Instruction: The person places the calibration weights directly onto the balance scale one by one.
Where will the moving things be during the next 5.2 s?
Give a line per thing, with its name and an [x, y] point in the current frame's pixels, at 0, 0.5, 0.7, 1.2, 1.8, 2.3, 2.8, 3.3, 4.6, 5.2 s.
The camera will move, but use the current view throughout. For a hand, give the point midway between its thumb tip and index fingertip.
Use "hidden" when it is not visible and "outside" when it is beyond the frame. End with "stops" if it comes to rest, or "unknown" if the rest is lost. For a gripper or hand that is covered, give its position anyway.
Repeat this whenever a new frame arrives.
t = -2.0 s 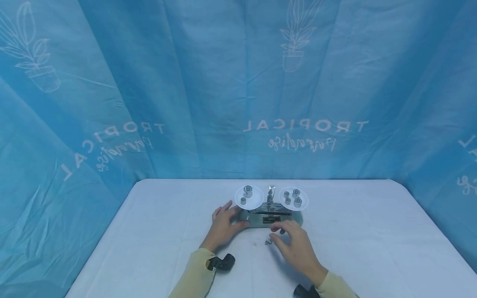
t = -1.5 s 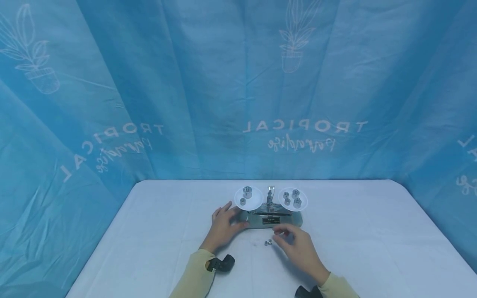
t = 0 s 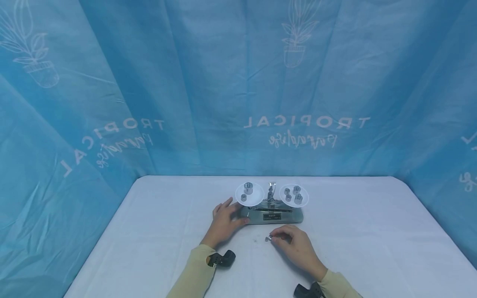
small silver calibration weight: [271, 238] [270, 238] [271, 238] [271, 238] [271, 233] [269, 229] [265, 223] [261, 217] [254, 203] [251, 200]
right hand: [272, 237] [272, 238] [273, 237] [273, 235] [273, 232] [270, 228] [266, 222] [263, 216] [255, 203] [252, 199]

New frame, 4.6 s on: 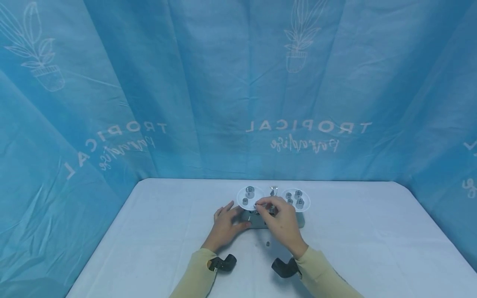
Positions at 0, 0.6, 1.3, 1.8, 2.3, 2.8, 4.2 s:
right hand: [256, 206] [253, 203] [252, 201] [251, 201] [253, 201] [258, 206] [268, 227]

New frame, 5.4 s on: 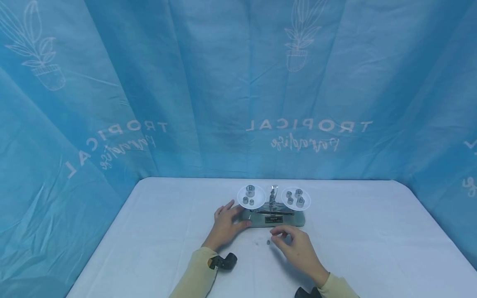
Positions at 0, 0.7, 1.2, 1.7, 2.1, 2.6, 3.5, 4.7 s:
tiny silver calibration weight: [268, 242] [268, 242] [268, 241] [267, 242] [266, 242] [265, 240] [264, 230] [262, 214]
right hand: [272, 235] [269, 239] [268, 241] [267, 242] [267, 242] [266, 239] [265, 229] [262, 214]

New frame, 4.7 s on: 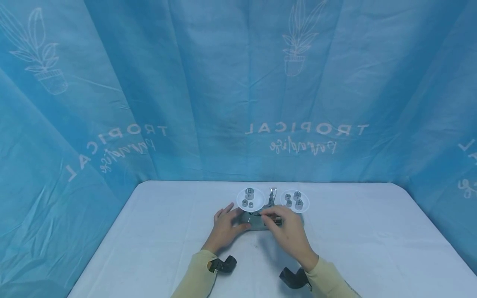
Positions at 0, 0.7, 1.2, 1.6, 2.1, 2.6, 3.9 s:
tiny silver calibration weight: [262, 216] [260, 207] [260, 204] [258, 202] [256, 201] stops
right hand: [262, 216] [262, 208] [261, 205] [260, 203] [257, 201] stops

